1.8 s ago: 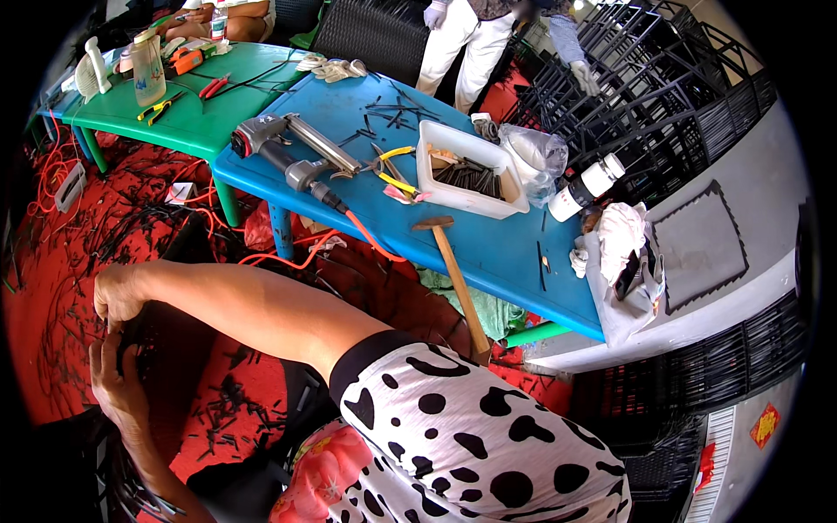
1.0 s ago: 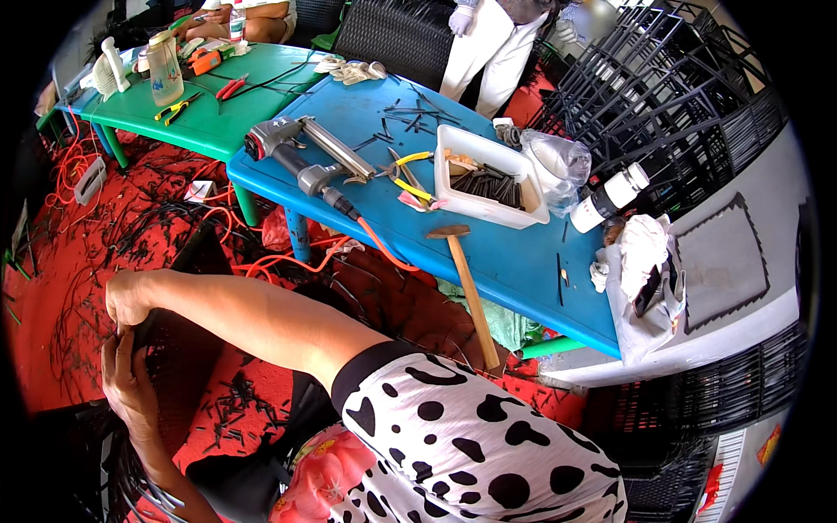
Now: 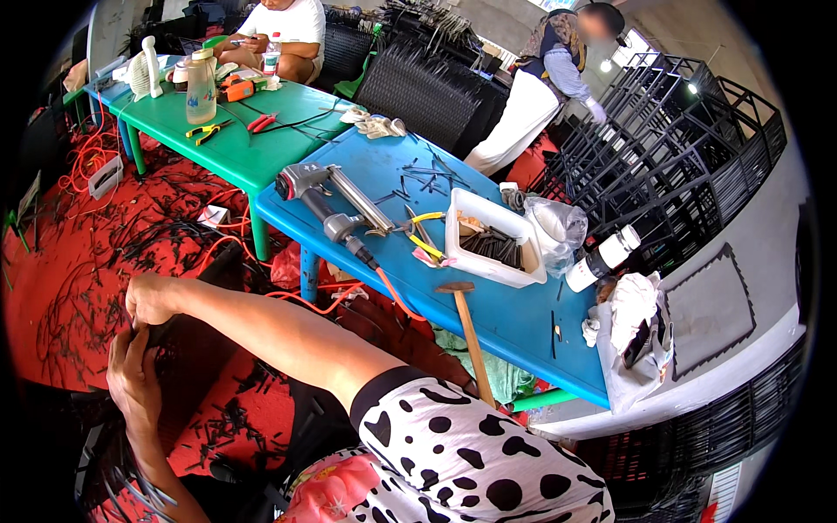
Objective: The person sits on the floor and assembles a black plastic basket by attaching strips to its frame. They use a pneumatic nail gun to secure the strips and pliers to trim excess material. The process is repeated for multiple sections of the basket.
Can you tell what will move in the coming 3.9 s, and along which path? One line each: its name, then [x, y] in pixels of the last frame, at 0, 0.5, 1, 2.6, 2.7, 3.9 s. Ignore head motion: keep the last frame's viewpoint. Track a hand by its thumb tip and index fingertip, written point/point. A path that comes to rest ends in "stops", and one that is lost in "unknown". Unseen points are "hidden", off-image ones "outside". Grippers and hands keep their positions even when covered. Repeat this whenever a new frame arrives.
right hand: [137, 331]/[138, 324] [135, 325]/[137, 321] [135, 321]/[140, 316] [169, 320]/[175, 290] [178, 327]/[179, 293] [341, 197]/[356, 182]

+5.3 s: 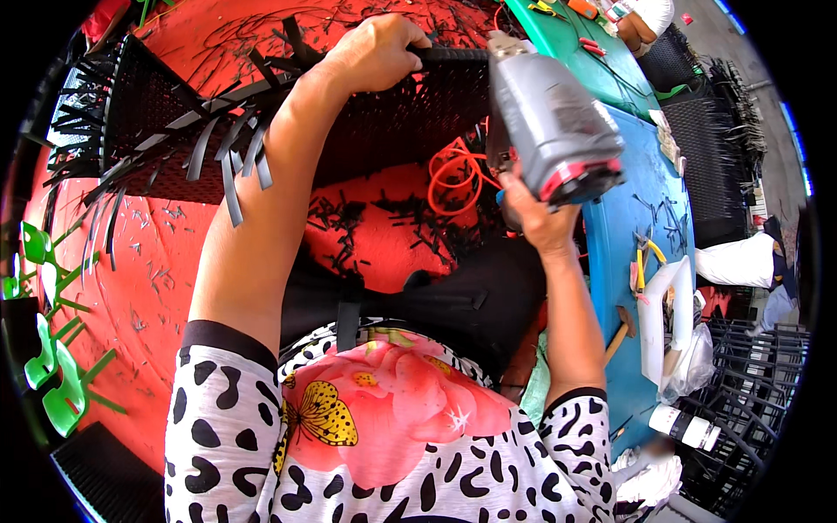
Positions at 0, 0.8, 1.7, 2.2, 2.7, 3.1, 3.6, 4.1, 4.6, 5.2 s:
black woven plastic basket frame: [343, 131] [338, 131] [339, 131] [348, 139] [385, 148] [370, 136] [337, 155] [346, 155] [329, 160] [331, 163]
gray pneumatic nail gun: [549, 128] [469, 142] [465, 140] [643, 107] [631, 166] [611, 150] [616, 161] stops
yellow-handled cutting pliers: [645, 256] [645, 256] [645, 256] [645, 256] [645, 256] [645, 256] [647, 256] [678, 195] [514, 126] [481, 117]
left hand: [410, 63]/[423, 45] [406, 58]/[417, 41] [393, 59]/[418, 42] [391, 66]/[421, 44] [372, 95]/[405, 71] [346, 103]/[382, 76] [398, 101]/[422, 82] [382, 101]/[414, 73] [391, 106]/[421, 77] [395, 100]/[433, 35]
right hand: [503, 176]/[514, 167] [440, 197]/[444, 171] [430, 192]/[436, 169] [599, 110]/[605, 115] [618, 187]/[630, 178] [600, 142]/[610, 141] [632, 256]/[648, 241] [655, 191]/[673, 187] [502, 175]/[518, 105] [497, 156]/[507, 93]

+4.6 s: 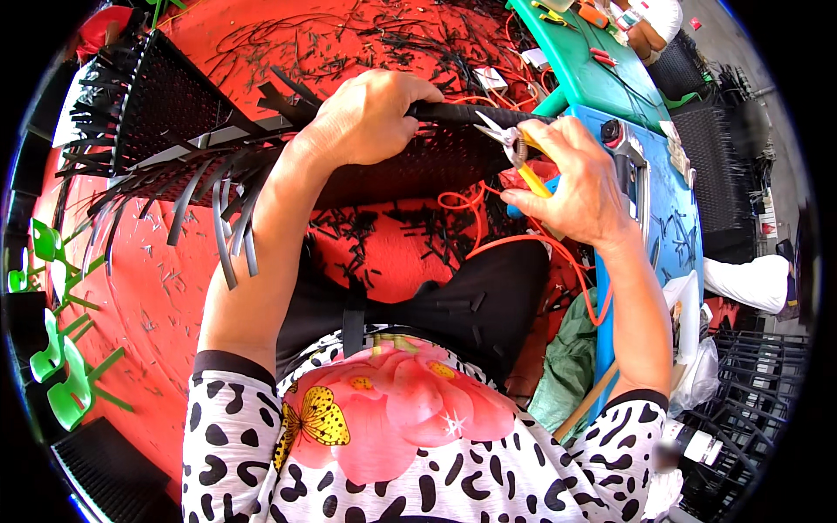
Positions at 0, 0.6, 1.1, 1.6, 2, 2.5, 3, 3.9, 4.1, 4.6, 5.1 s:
black woven plastic basket frame: [343, 177] [344, 180] [338, 180] [298, 222] [308, 221] [300, 225] [289, 208] [289, 201] [288, 199] [376, 213] [301, 176]
yellow-handled cutting pliers: [521, 152] [491, 141] [486, 144] [491, 232] [491, 239] [492, 227] [514, 200] [512, 189] [508, 190] [663, 202] [658, 242]
short black plastic strip: hidden [418, 89] [422, 92] [418, 205] [421, 219] [428, 195] [435, 152] [438, 156] [439, 154] [417, 146] [403, 162]
left hand: [403, 124]/[432, 96] [407, 119]/[444, 54] [404, 125]/[439, 49] [401, 234]/[435, 141] [399, 248]/[433, 159] [413, 234]/[445, 155] [436, 189]/[443, 138] [437, 180]/[430, 170] [438, 176]/[435, 167] [429, 170]/[414, 164] [414, 181]/[406, 178]
right hand: [511, 194]/[527, 126] [506, 175]/[516, 113] [506, 174]/[510, 116] [495, 236]/[505, 192] [496, 243]/[503, 199] [491, 234]/[503, 183] [494, 220]/[514, 153] [488, 210]/[512, 145] [485, 211]/[508, 150] [645, 180]/[654, 165] [651, 224]/[665, 242]

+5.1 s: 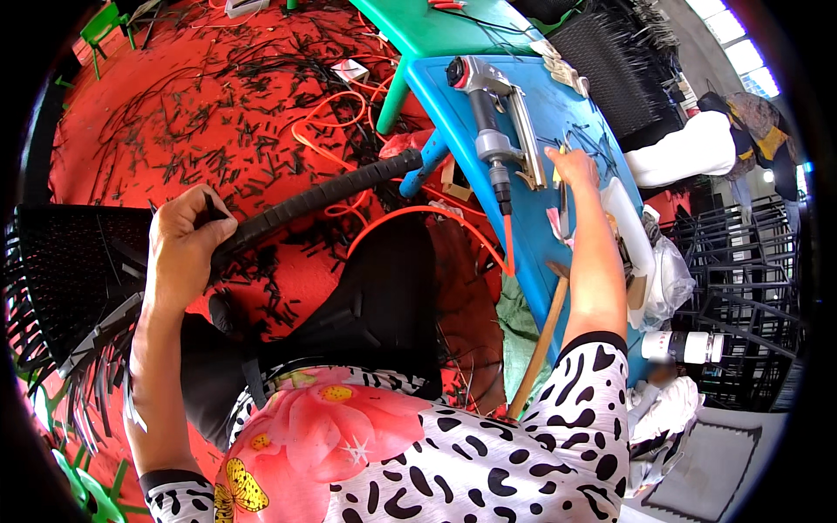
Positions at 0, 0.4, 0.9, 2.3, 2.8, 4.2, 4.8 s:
black woven plastic basket frame: [131, 268] [129, 272] [142, 289] [160, 259] [157, 263] [217, 213] [174, 247]
gray pneumatic nail gun: [493, 118] [493, 116] [489, 102] [113, 382] [98, 407] [499, 100] [460, 108]
yellow-handled cutting pliers: [561, 163] [575, 166] [575, 166] [575, 166] [575, 166] [575, 166] [561, 105]
short black plastic strip: [209, 212] [212, 201] [230, 174] [257, 116] [268, 111] [184, 167] [211, 164]
left hand: [227, 224]/[217, 225] [230, 214]/[222, 218] [240, 200]/[221, 195] [253, 149]/[257, 128] [272, 151]/[260, 151] [199, 180]/[203, 170] [207, 172]/[210, 166]
right hand: [546, 148]/[572, 161] [465, 108]/[497, 114] [482, 112]/[500, 114] [339, 299]/[345, 274] [329, 276]/[361, 264] [510, 115]/[533, 98] [553, 112]/[565, 95]

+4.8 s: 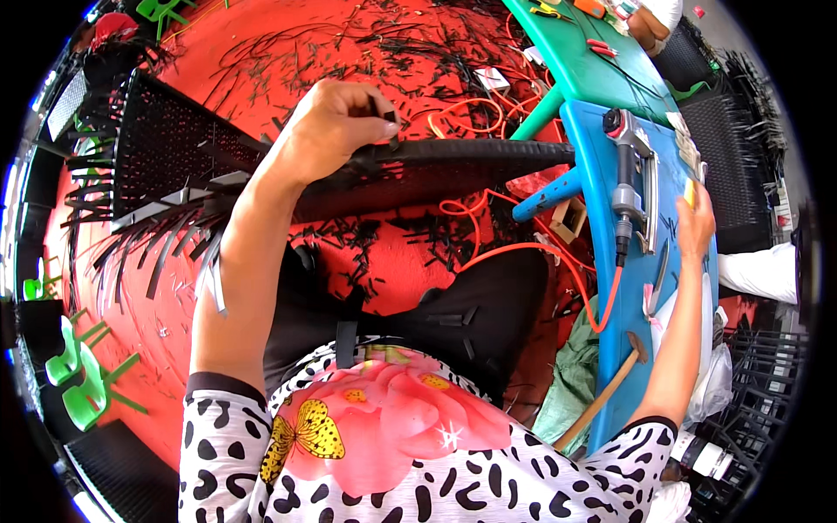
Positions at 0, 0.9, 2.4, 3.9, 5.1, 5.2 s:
black woven plastic basket frame: [320, 190] [268, 190] [262, 205] [286, 211] [278, 233] [277, 233]
yellow-handled cutting pliers: [689, 192] [467, 160] [672, 264] stops
short black plastic strip: [390, 127] [409, 135] [457, 125] [426, 143] [420, 190] [421, 193]
left hand: [383, 133]/[388, 129] [407, 148]/[402, 147] [407, 150]/[411, 127] [403, 190]/[402, 166] [406, 260]/[423, 230] [409, 263]/[422, 232]
right hand: [678, 194]/[691, 181] [499, 180]/[486, 131] [432, 138]/[424, 137] [414, 81]/[418, 120] [399, 173]/[433, 184] [400, 173]/[433, 187]

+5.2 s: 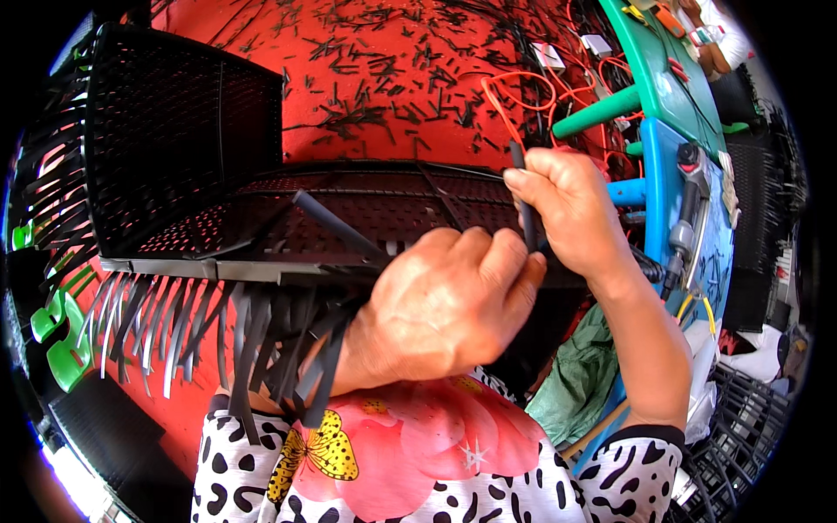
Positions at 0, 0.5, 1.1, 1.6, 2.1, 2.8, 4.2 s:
black woven plastic basket frame: [327, 222] [328, 213] [343, 215] [333, 210] [322, 206] [318, 188] [313, 179]
short black plastic strip: [524, 203] [528, 205] [516, 194] [526, 163] [525, 158] [541, 148] [548, 147]
left hand: [504, 292]/[530, 261] [511, 293]/[531, 258] [506, 274]/[528, 239] [492, 223]/[535, 204] [487, 212]/[544, 193] [497, 192]/[543, 178] [507, 189]/[550, 174]
right hand: [506, 172]/[537, 198] [507, 181]/[546, 201] [492, 167]/[524, 186] [535, 170]/[499, 138] [523, 153]/[499, 136] [552, 128]/[549, 123] [551, 145]/[540, 139]

